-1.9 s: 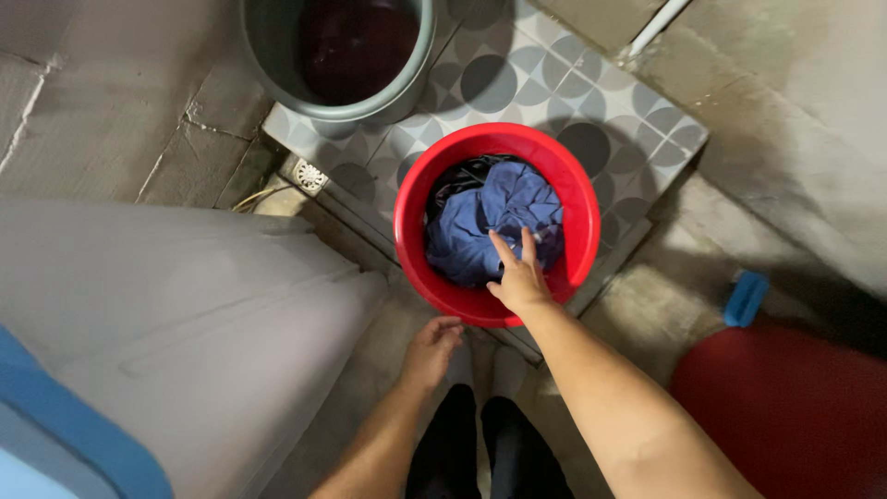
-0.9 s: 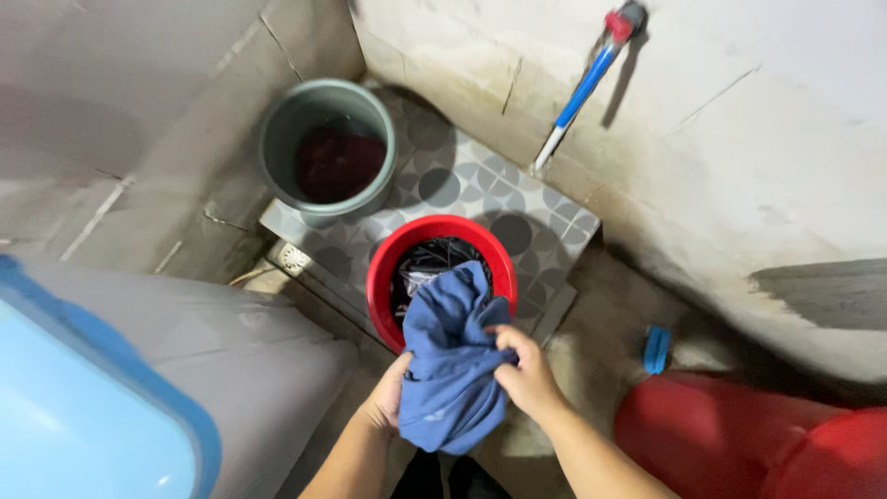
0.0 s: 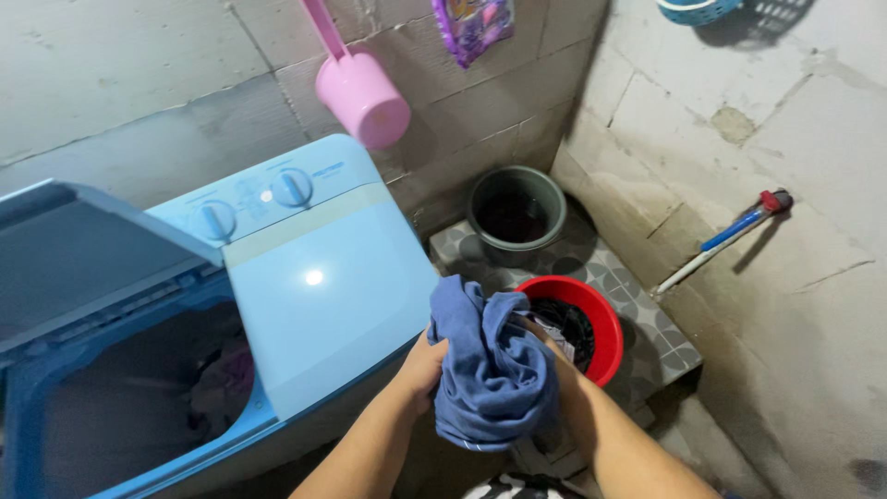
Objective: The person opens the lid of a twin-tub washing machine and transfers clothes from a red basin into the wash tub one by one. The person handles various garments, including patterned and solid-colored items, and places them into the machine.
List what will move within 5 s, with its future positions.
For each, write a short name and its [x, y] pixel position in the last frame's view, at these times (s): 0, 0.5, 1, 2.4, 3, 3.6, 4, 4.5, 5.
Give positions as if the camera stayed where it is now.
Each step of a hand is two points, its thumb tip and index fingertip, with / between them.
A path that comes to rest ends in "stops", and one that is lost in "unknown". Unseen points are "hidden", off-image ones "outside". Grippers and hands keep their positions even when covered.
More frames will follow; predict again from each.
blue garment: [489, 369] [314, 365] [258, 379] [220, 341] stops
left hand: [463, 330]/[462, 311] [222, 367]/[219, 345] [162, 393]/[184, 373] [173, 390]/[183, 382] [179, 379]/[193, 364] [282, 344]/[291, 331] [398, 335]/[402, 324] [492, 352]/[496, 350] [518, 345]/[516, 346]
right hand: [525, 311]/[483, 313] [323, 352]/[326, 330] [203, 386]/[218, 337] [212, 373]/[204, 370] [227, 370]/[226, 360] [341, 353]/[339, 337] [450, 351]/[446, 338] [548, 386]/[543, 377] [565, 363]/[566, 358]

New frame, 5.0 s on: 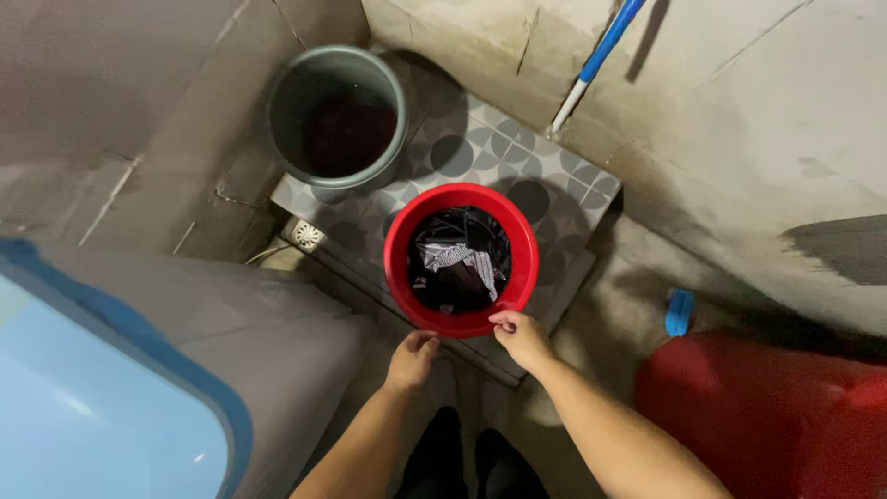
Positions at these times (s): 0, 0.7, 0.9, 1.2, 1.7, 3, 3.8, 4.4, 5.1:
silver and black satin garment: [457, 261] [457, 261] [459, 240] [445, 231] [466, 304] outside outside outside outside
left hand: [434, 342]/[434, 336] [447, 279]/[449, 275] [448, 279]/[451, 276] [432, 274]/[427, 271] [439, 301]/[451, 292] [333, 461]/[300, 429] outside outside outside
right hand: [496, 330]/[495, 320] [470, 275]/[473, 263] [468, 278]/[478, 260] [453, 270]/[451, 268] [489, 321]/[498, 302] outside/[383, 482] outside outside outside

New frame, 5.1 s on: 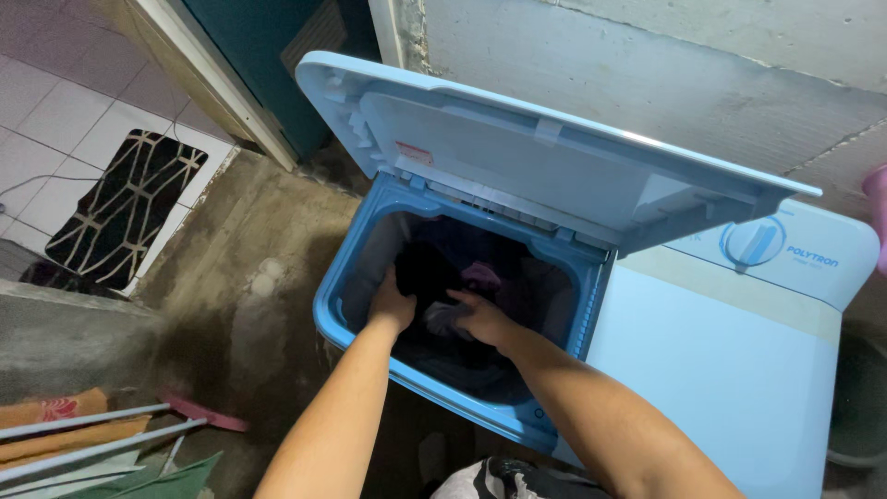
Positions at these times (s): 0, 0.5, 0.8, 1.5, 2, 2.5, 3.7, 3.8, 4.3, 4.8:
left hand: [413, 297]/[391, 260] [442, 320]/[442, 294] [492, 363]/[498, 339] outside/[695, 495] outside outside [741, 492]/[723, 493] [759, 498]/outside outside outside
right hand: [454, 324]/[448, 294] [489, 341]/[479, 319] [550, 395]/[544, 370] outside outside outside outside outside outside outside

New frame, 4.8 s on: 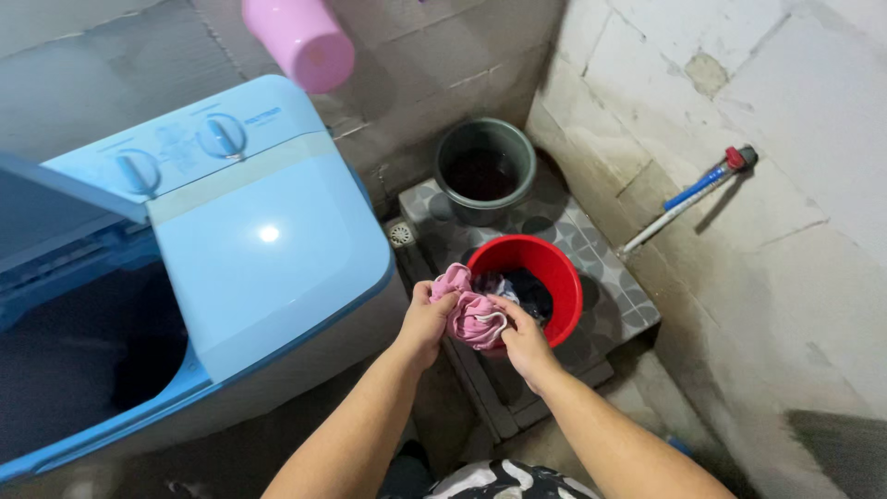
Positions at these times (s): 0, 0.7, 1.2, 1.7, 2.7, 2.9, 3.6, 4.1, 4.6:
small pink garment: [470, 310] [293, 373] [177, 399] [170, 356] [187, 330] stops
left hand: [456, 290]/[448, 284] [235, 368]/[249, 352] [116, 434]/[116, 402] [89, 383]/[91, 364] [121, 362]/[133, 352] [110, 363]/[123, 351] [138, 362]/[159, 348] [321, 361]/[333, 353] [436, 356]/[444, 353]
right hand: [500, 329]/[483, 299] [248, 393]/[258, 364] [93, 453]/[103, 414] [133, 373]/[137, 356] [142, 347]/[131, 342] [131, 357]/[121, 349] [191, 368]/[187, 355] [355, 374]/[350, 362] [475, 377]/[468, 367]

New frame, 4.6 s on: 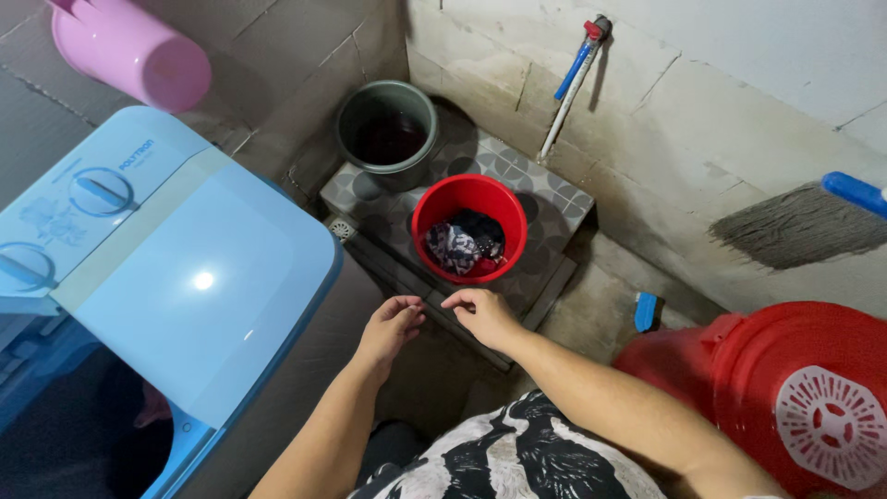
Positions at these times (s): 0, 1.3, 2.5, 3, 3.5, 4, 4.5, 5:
black garment: [478, 230] [478, 230] [459, 208] [467, 233] [430, 219] [328, 302] [157, 464] [77, 485]
left hand: [413, 308]/[419, 303] [446, 232]/[449, 232] [452, 193]/[451, 196] [459, 219]/[464, 221] [423, 225]/[420, 219] [315, 318]/[319, 297] [155, 482]/[162, 449] outside/[91, 476]
right hand: [456, 309]/[446, 304] [488, 234]/[487, 227] [476, 230]/[480, 222] [483, 243]/[479, 235] [475, 213]/[451, 203] [349, 312]/[341, 282] [177, 447]/[169, 429] [103, 453]/[94, 440]

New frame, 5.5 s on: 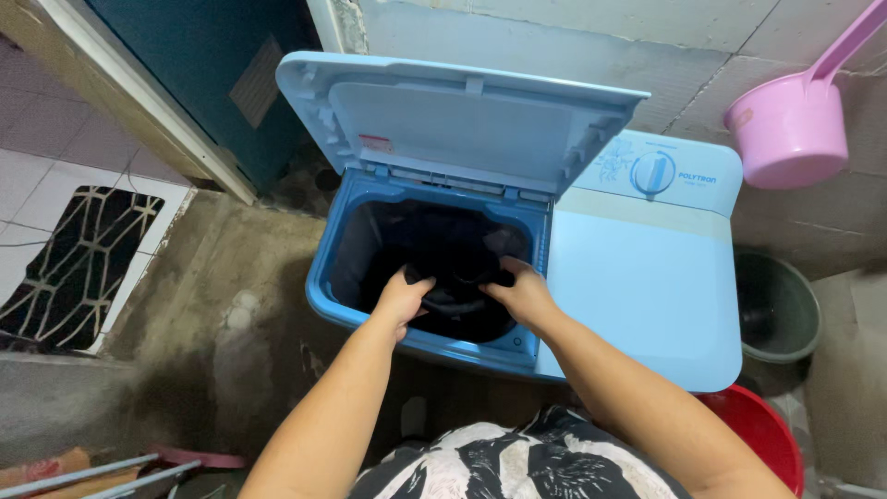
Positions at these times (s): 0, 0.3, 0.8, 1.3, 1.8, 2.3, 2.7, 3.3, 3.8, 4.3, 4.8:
black garment: [457, 277] [433, 264] [411, 254] [431, 271] hidden hidden hidden hidden hidden hidden hidden
grey-blue and white patterned garment: [683, 426] [683, 426] [683, 426] [683, 426] [683, 426] [683, 426] [683, 426] [683, 426] [683, 426] [713, 397] [731, 439]
left hand: [434, 276]/[427, 262] [415, 265]/[402, 251] [395, 249]/[379, 223] [420, 247]/[401, 218] [538, 314]/[546, 288] [660, 409]/[669, 394] [748, 431]/[746, 418] [754, 409]/[746, 400] [721, 389]/[716, 388] [706, 381]/[691, 379] [743, 418]/[753, 427]
right hand: [483, 287]/[496, 266] [455, 274]/[469, 256] [446, 279]/[447, 260] [453, 283]/[457, 267] [574, 335]/[572, 320] [693, 439]/[695, 429] [775, 489]/[778, 478] [766, 485]/[771, 476] [683, 417]/[694, 411] [705, 412]/[703, 405] [790, 463]/[784, 458]

